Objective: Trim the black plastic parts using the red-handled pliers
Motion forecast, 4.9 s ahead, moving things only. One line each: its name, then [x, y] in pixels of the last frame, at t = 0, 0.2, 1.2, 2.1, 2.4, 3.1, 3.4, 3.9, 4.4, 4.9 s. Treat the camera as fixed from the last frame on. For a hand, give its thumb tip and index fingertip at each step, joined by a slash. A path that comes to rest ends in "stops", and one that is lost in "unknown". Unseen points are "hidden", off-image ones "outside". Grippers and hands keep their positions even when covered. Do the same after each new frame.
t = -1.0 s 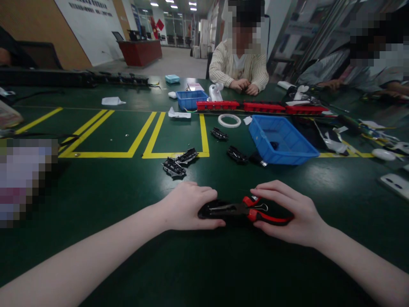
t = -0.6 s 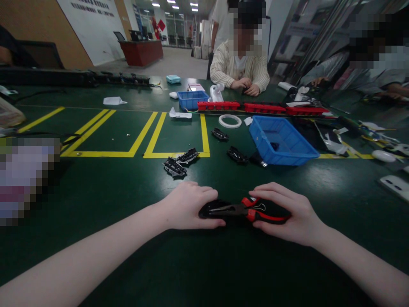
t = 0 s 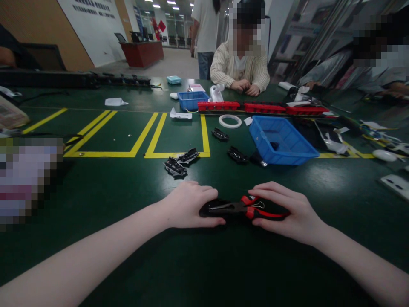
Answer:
red-handled pliers: [249, 208] [247, 210] [254, 210] [255, 213] [253, 214] [253, 212] [254, 213] [253, 213] [252, 213] [255, 188]
left hand: [224, 223]/[210, 209] [223, 223]/[211, 208] [226, 229]/[209, 212] [227, 229]/[210, 212] [227, 231]/[211, 213] [227, 232]/[211, 214] [227, 232]/[210, 214] [227, 233]/[210, 215] [226, 231]/[218, 208] [219, 226]/[220, 204]
right hand: [256, 217]/[249, 194] [254, 219]/[246, 196] [258, 218]/[251, 198] [261, 222]/[252, 200] [257, 222]/[250, 200] [260, 221]/[251, 200] [258, 220]/[250, 200] [259, 221]/[249, 200] [258, 222]/[249, 201] [259, 196]/[255, 179]

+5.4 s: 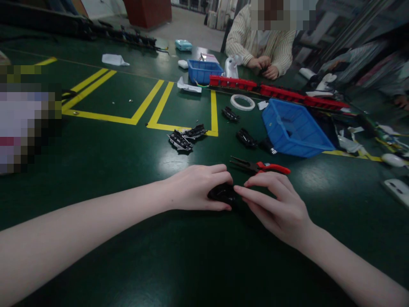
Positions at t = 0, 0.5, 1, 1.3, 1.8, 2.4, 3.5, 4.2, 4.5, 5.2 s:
black plastic part: [225, 194] [226, 199] [227, 203] [227, 201] [228, 206] [229, 212] [227, 212] [227, 204] stops
left hand: [229, 209]/[230, 188] [231, 214]/[230, 197] [235, 223]/[229, 201] [234, 221]/[230, 199] [239, 229]/[234, 203] [240, 237]/[233, 212] [236, 236]/[230, 212] [235, 224]/[230, 206] [236, 226]/[230, 207] [231, 222]/[243, 203]
right hand: [251, 198]/[236, 190] [235, 200]/[231, 201] [235, 208]/[232, 209] [240, 207]/[237, 209] [244, 212]/[235, 211] [241, 216]/[242, 212] [237, 219]/[237, 224] [233, 212]/[229, 214] [234, 212]/[230, 212] [244, 213]/[234, 216]

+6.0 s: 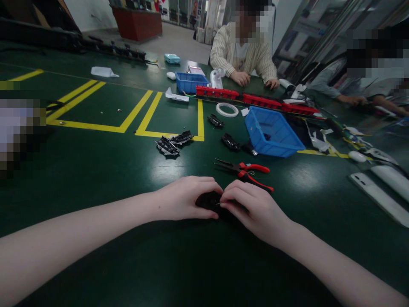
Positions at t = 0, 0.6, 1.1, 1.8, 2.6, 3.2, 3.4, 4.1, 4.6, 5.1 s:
black plastic part: [212, 201] [212, 196] [227, 223] [223, 223] [218, 211] [216, 204] [215, 203] [215, 198] [213, 190] [213, 191]
left hand: [218, 219]/[222, 201] [220, 216]/[227, 198] [237, 259]/[246, 221] [237, 254]/[237, 229] [235, 239]/[235, 213] [231, 227]/[233, 207] [230, 222]/[233, 203] [225, 212]/[229, 196] [219, 205]/[227, 187] [221, 205]/[226, 190]
right hand: [224, 203]/[221, 204] [229, 199]/[222, 200] [249, 219]/[242, 224] [240, 220]/[235, 227] [235, 215]/[227, 213] [229, 208]/[226, 209] [228, 203]/[226, 206] [220, 204]/[223, 206] [217, 204]/[218, 200] [222, 195]/[221, 198]

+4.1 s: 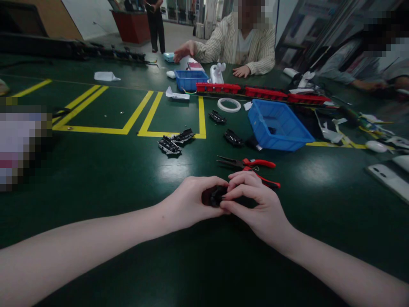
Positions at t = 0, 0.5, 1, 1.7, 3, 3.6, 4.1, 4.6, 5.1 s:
red-handled pliers: [247, 166] [247, 166] [247, 166] [247, 166] [247, 166] [247, 166] [241, 162] [243, 169] [241, 180]
black plastic part: [217, 196] [215, 188] [215, 188] [215, 190] [214, 188] [206, 185] [205, 179] stops
left hand: [228, 210]/[231, 193] [221, 203]/[229, 184] [224, 203]/[228, 187] [222, 204]/[227, 188] [218, 200]/[219, 180] [209, 195]/[209, 177] [212, 191]/[207, 174] [211, 185]/[209, 173] [207, 188]/[209, 173]
right hand: [222, 202]/[225, 204] [219, 202]/[220, 198] [224, 192]/[223, 195] [219, 194]/[221, 199] unknown

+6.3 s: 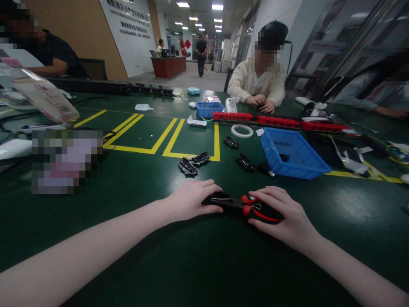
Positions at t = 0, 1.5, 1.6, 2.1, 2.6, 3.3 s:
red-handled pliers: [247, 206] [249, 215] [250, 214] [250, 215] [251, 213] [258, 209]
left hand: [221, 210]/[223, 195] [223, 220]/[210, 208] [223, 221]/[209, 208] [224, 219]/[209, 207] [224, 222]/[211, 208] [220, 215]/[221, 200]
right hand: [254, 217]/[249, 194] [254, 226]/[249, 202] [254, 224]/[249, 200] [256, 226]/[250, 204] [256, 224]/[250, 201] [259, 217]/[260, 193]

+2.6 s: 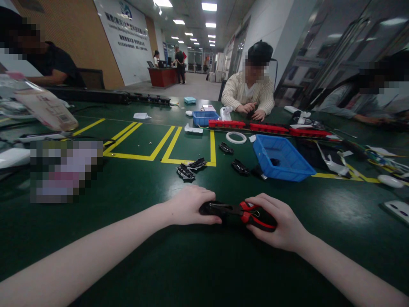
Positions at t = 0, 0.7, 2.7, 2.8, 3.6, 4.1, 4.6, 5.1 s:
red-handled pliers: [245, 213] [251, 208] [230, 233] [229, 231] [240, 214] [245, 198] [246, 206] [242, 208]
black plastic part: [213, 209] [215, 207] [216, 204] [216, 204] [216, 204] [216, 204] [207, 199] [208, 196]
left hand: [222, 223]/[208, 211] [218, 217]/[218, 202] [247, 253]/[249, 245] [245, 251]/[250, 243] [237, 240]/[248, 227] [218, 215]/[217, 190] [211, 210]/[213, 196] [209, 205]/[214, 191]
right hand: [251, 225]/[245, 203] [254, 217]/[253, 195] unknown

